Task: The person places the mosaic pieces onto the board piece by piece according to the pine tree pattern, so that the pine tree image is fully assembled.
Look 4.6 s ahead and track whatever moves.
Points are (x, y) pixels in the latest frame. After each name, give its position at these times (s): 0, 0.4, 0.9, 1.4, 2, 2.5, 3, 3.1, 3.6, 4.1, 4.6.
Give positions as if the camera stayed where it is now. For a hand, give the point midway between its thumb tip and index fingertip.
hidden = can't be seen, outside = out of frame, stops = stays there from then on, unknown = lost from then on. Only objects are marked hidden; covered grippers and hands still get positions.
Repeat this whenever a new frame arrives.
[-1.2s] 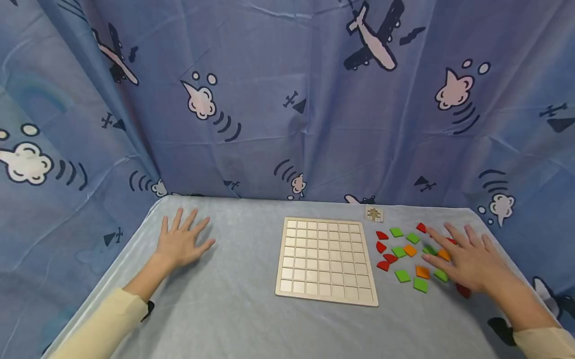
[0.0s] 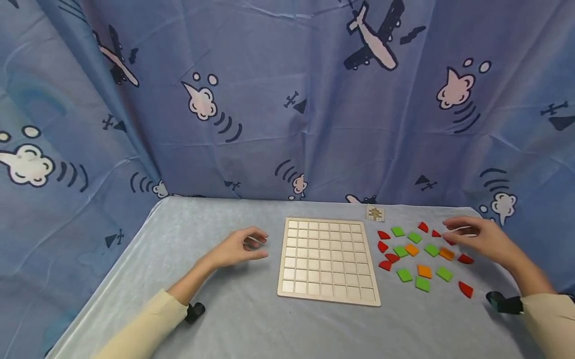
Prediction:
small red triangle tile: (436, 233) (436, 233) (436, 233) (436, 233) (435, 231) (432, 225) (415, 228) (412, 227) (411, 228) (402, 227) (392, 228)
left hand: (278, 245) (287, 248) (294, 247) stops
right hand: (452, 230) (445, 229) (440, 229) (440, 232) (438, 233) (436, 226) (423, 230) (420, 230) (413, 229) (407, 229) (398, 228)

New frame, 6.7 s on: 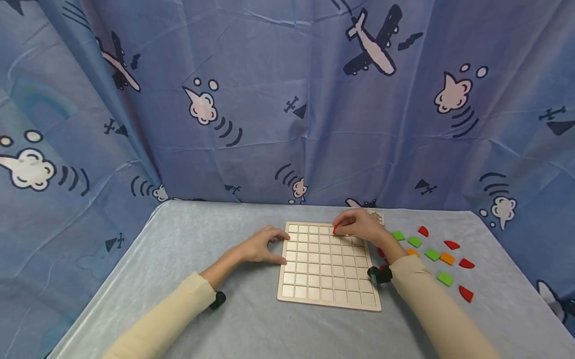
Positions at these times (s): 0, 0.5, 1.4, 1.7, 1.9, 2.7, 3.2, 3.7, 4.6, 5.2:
small red triangle tile: (335, 229) (327, 230) stops
right hand: (344, 228) (336, 227) (332, 228) (333, 228) (333, 228) (345, 225) (368, 228) (388, 230) (391, 235) (388, 238)

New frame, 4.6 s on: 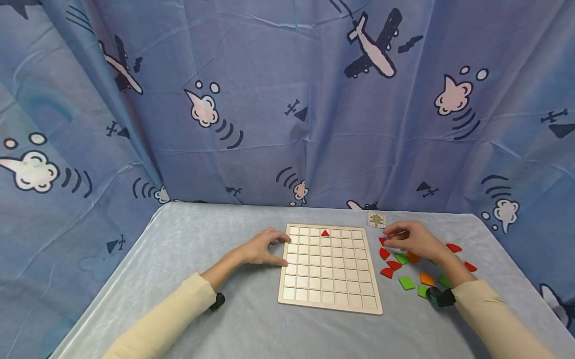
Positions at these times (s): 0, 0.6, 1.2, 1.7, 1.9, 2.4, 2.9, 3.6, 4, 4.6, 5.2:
red quarter-circle tile: (384, 241) (384, 240) (385, 240) (385, 241) (383, 240) (378, 237) (367, 232) (350, 233) (335, 233) (323, 237) (317, 237)
right hand: (392, 238) (389, 241) (390, 243) (391, 242) (391, 239) (384, 235) (373, 233) (361, 231) (344, 230) (332, 231) (327, 232)

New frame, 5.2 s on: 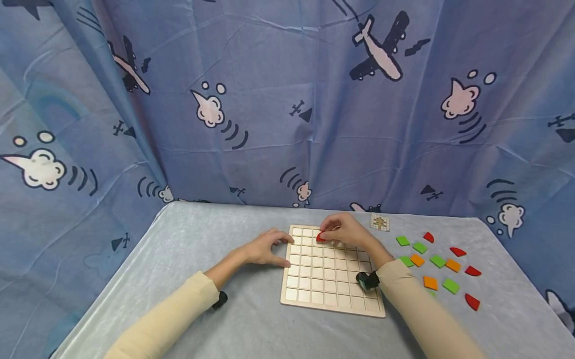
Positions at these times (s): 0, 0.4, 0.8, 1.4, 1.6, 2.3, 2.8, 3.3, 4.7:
right hand: (330, 234) (327, 237) (328, 238) (328, 239) (328, 239) (328, 240) (335, 237) (366, 237) (392, 253)

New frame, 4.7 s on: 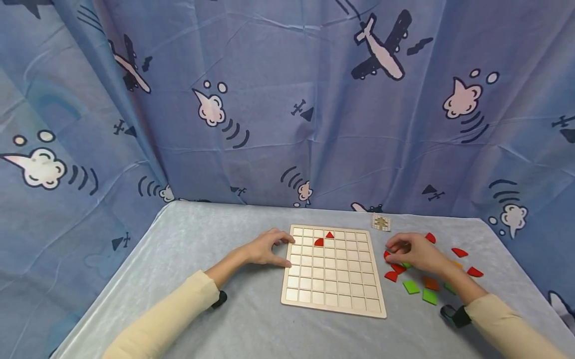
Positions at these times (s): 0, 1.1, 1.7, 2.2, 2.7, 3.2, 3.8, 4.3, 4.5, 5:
red quarter-circle tile: (388, 255) (388, 256) (389, 254) (380, 251) (368, 246) (359, 240) (348, 237) (343, 242) stops
right hand: (393, 253) (394, 255) (398, 251) (392, 248) (378, 243) (366, 236) (354, 234) (350, 240) stops

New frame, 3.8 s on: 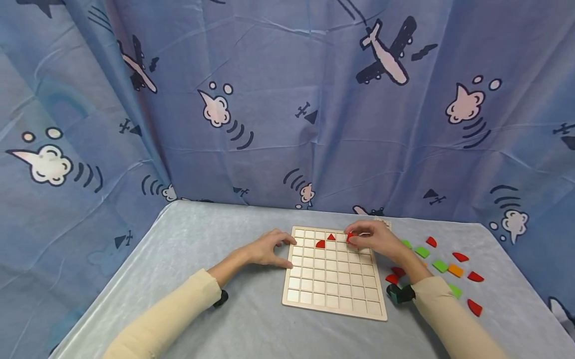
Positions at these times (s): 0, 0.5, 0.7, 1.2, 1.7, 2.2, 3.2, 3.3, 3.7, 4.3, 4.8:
red quarter-circle tile: (350, 238) (345, 243) stops
right hand: (356, 236) (352, 242) (350, 240) (348, 242) (348, 243) (348, 243) (382, 239) (387, 240) (402, 251) (410, 264) (411, 265)

